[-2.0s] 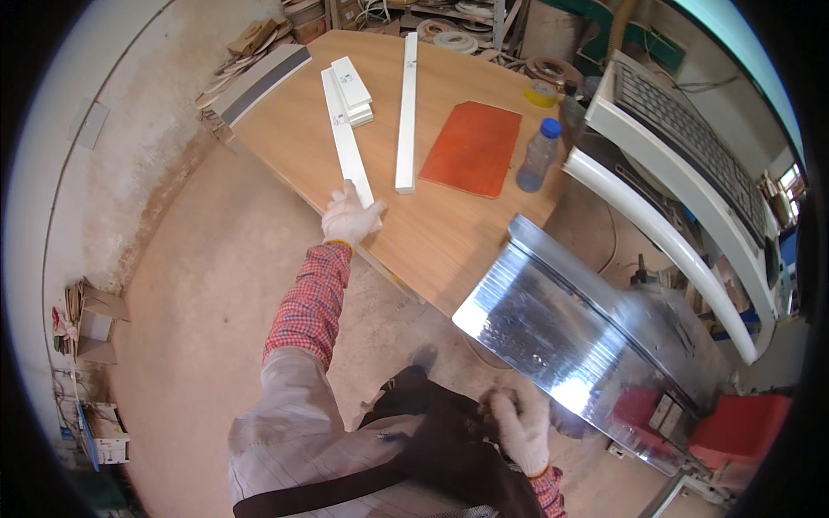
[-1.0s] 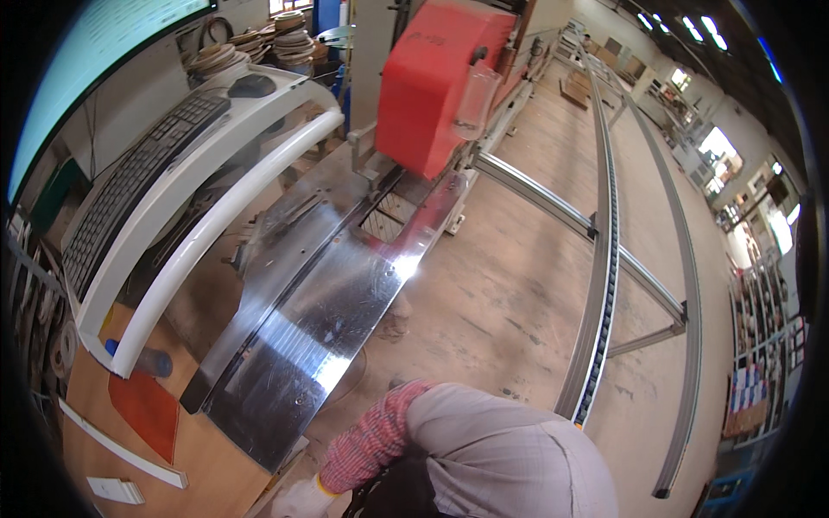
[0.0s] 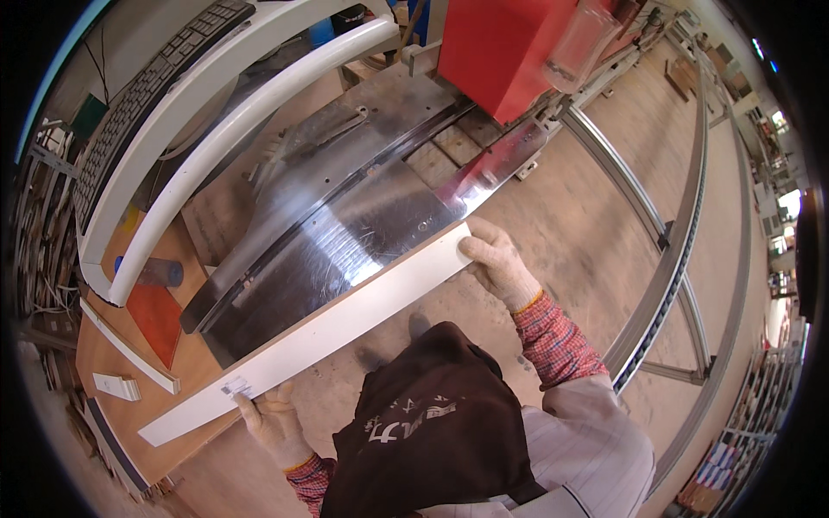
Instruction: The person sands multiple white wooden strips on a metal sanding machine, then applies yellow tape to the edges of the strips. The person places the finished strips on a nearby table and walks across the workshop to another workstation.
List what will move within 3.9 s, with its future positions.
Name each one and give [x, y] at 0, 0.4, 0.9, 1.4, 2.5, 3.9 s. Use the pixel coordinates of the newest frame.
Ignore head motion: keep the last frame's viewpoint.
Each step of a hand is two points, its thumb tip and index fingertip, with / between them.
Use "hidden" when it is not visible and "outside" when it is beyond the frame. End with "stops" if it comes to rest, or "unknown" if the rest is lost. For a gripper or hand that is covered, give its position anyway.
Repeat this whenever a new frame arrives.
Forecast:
long white wooden strip: [317, 337] [327, 285] [311, 248] [319, 239] [361, 206] hidden
left hand: [234, 398]/[235, 372] [280, 364]/[276, 356] [291, 300]/[271, 268] [294, 294]/[278, 268] [441, 158]/[428, 150] [197, 296]/[184, 292]
right hand: [466, 239]/[445, 233] [471, 174]/[462, 183] [381, 253]/[377, 260] [369, 216]/[363, 233] [447, 199]/[437, 218] [425, 245]/[418, 239]

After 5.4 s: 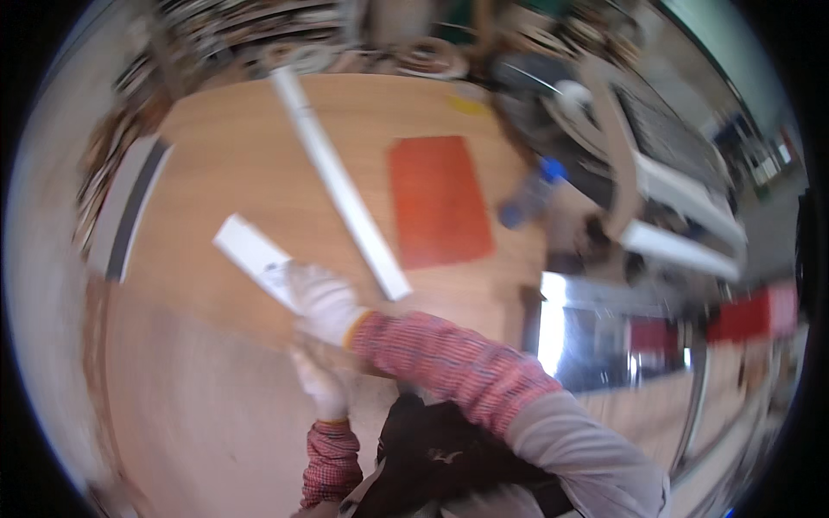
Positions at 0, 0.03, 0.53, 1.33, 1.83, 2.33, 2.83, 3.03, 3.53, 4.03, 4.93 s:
short white board with label: [266, 265] [268, 263] [554, 355] [642, 332] [651, 324] [668, 324] [684, 323] [686, 322] hidden hidden hidden
short white board with label: hidden hidden [306, 295] [306, 295] [306, 295] [306, 295] [306, 295] [306, 295] [306, 295] [276, 279] [628, 347]
left hand: [290, 349]/[298, 328] [289, 348]/[296, 328] [360, 384]/[334, 357] [583, 346]/[562, 335] [581, 345]/[575, 339] [606, 347]/[603, 342] [655, 342]/[649, 336] [668, 336]/[660, 332] [632, 368]/[630, 356] [444, 480]/[441, 475] [568, 355]/[560, 334]
right hand: [303, 303]/[305, 269] [303, 298]/[303, 269] [574, 382]/[575, 342] [619, 351]/[607, 347] [632, 344]/[623, 347] [658, 341]/[649, 347] [682, 339]/[673, 338] [682, 356]/[674, 355] [641, 367]/[632, 361] [311, 330]/[308, 270] [645, 370]/[653, 340]

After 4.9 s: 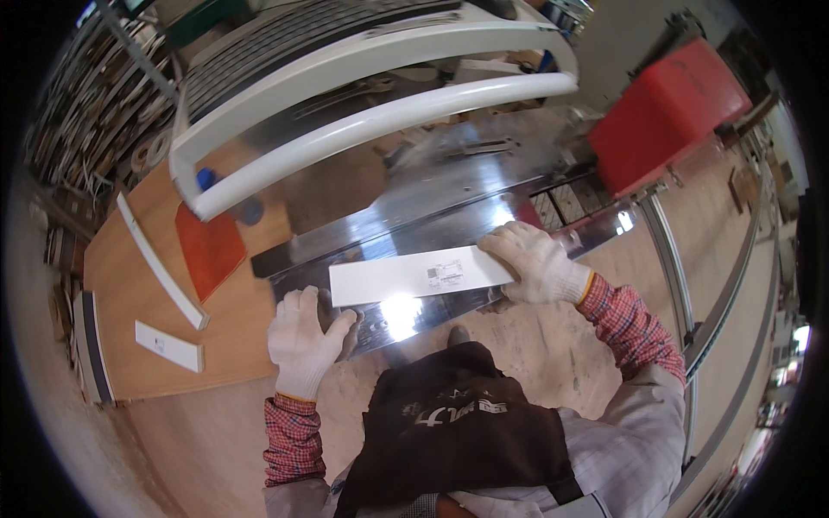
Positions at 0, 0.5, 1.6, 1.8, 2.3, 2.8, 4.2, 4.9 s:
short white board with label: [421, 273] [480, 222] [543, 197] [553, 195] hidden hidden hidden hidden
short white board with label: [168, 346] [168, 346] [168, 346] [168, 346] [168, 346] [168, 346] [437, 267] [487, 220]
left hand: [346, 313]/[319, 297] [409, 279]/[384, 279] [489, 254]/[470, 257] [517, 241]/[501, 243] [578, 211]/[569, 209] [326, 379]/[316, 379] [381, 288]/[347, 299] [430, 266]/[400, 272]
right hand: [506, 280]/[487, 240] [472, 273]/[466, 281] [554, 224]/[545, 237] [572, 213]/[564, 219] [622, 253]/[607, 258] [315, 334]/[299, 308] [519, 266]/[503, 236] [499, 237]/[484, 246]

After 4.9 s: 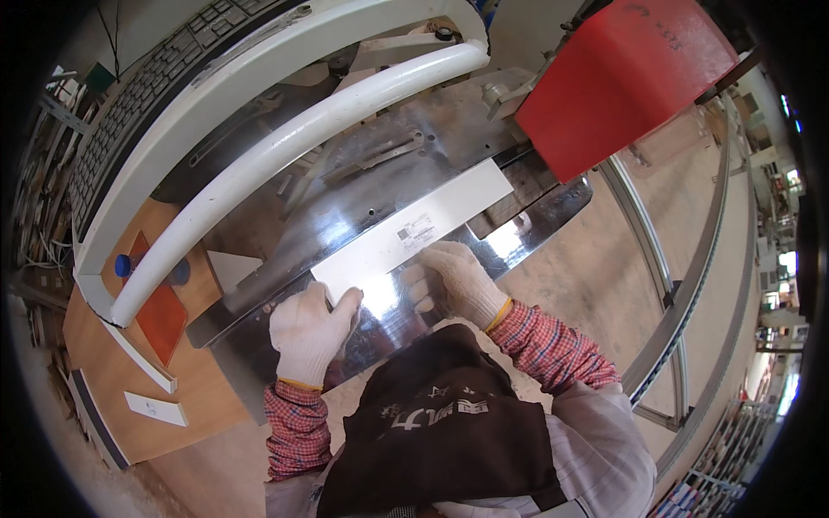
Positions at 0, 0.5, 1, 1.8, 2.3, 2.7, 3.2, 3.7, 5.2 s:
short white board with label: [412, 231] [423, 229] [471, 197] hidden hidden hidden hidden hidden hidden
short white board with label: [155, 408] [155, 408] [155, 408] [155, 408] [147, 407] [157, 411] [243, 410] [362, 303] [399, 242]
left hand: [354, 299]/[326, 310] [365, 300]/[338, 306] [448, 250]/[424, 253] [433, 292]/[400, 293] [282, 494]/[283, 490] [269, 495]/[275, 491] [205, 435]/[205, 428] [299, 348]/[276, 355] [326, 322]/[307, 334]
right hand: [424, 254]/[409, 265] [441, 247]/[427, 264] [510, 202]/[501, 204] [476, 264]/[464, 256] [188, 421]/[167, 406] [185, 415]/[175, 405] [347, 396]/[299, 377] [457, 279]/[433, 265] [408, 270]/[401, 285]

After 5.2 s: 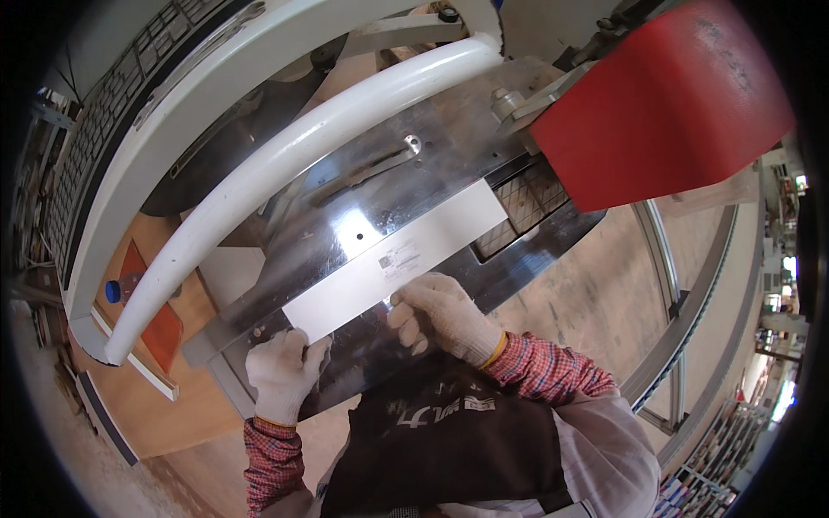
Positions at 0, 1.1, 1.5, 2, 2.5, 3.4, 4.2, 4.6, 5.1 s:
short white board with label: [395, 260] [330, 327] [300, 360] [310, 392] [324, 384] [338, 393] [330, 390] [295, 383] [318, 357]
metal utility knife: [369, 168] [373, 173] [375, 175] [456, 294] [443, 293] [455, 241] [462, 266] [452, 241] [354, 169]
left hand: [320, 338]/[301, 351] [338, 374]/[315, 332] [345, 344]/[315, 306] [355, 342]/[332, 309] [393, 317]/[365, 310] [418, 343]/[399, 336] [411, 337]/[387, 324] [349, 314]/[323, 297] [294, 373]/[267, 371]
right hand: [405, 290]/[398, 305] [366, 192]/[354, 149] [376, 189]/[374, 166] [459, 308]/[462, 281] [466, 305]/[472, 290] [469, 252]/[481, 241] [478, 277]/[488, 269] [432, 244]/[439, 237] [360, 188]/[361, 152]

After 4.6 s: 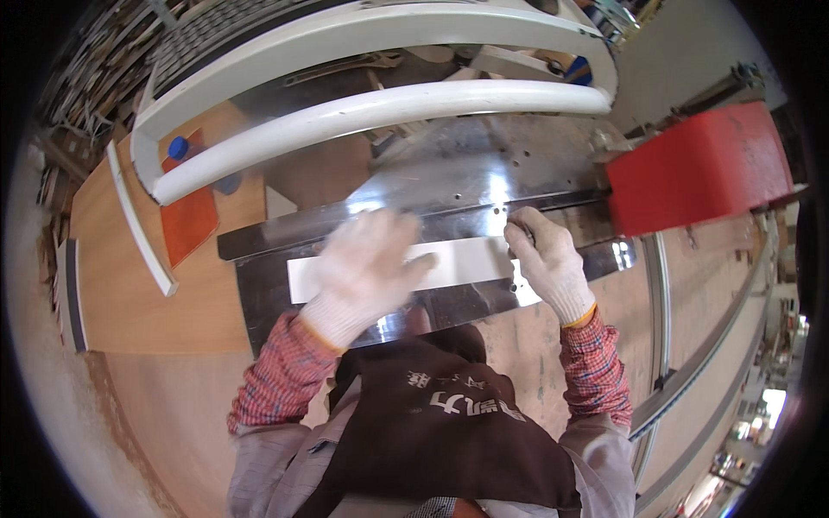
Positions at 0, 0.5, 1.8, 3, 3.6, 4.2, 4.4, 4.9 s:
short white board with label: [404, 267] [404, 271] [455, 232] [457, 232] [475, 230] [534, 221] [550, 214] hidden
metal utility knife: [522, 231] [453, 152] [481, 161] stops
left hand: [418, 260]/[406, 233] [323, 308]/[297, 296] [366, 275]/[344, 276] [364, 278]/[342, 279] [380, 276]/[362, 276] [490, 254]/[476, 253] [533, 241]/[509, 240] [570, 261]/[549, 250]
right hand: [508, 226]/[511, 226] [455, 167]/[465, 140] [454, 259]/[439, 265] [454, 259]/[442, 273] [471, 258]/[460, 271] [562, 235]/[550, 241] [586, 235]/[573, 231] [594, 283]/[582, 279]

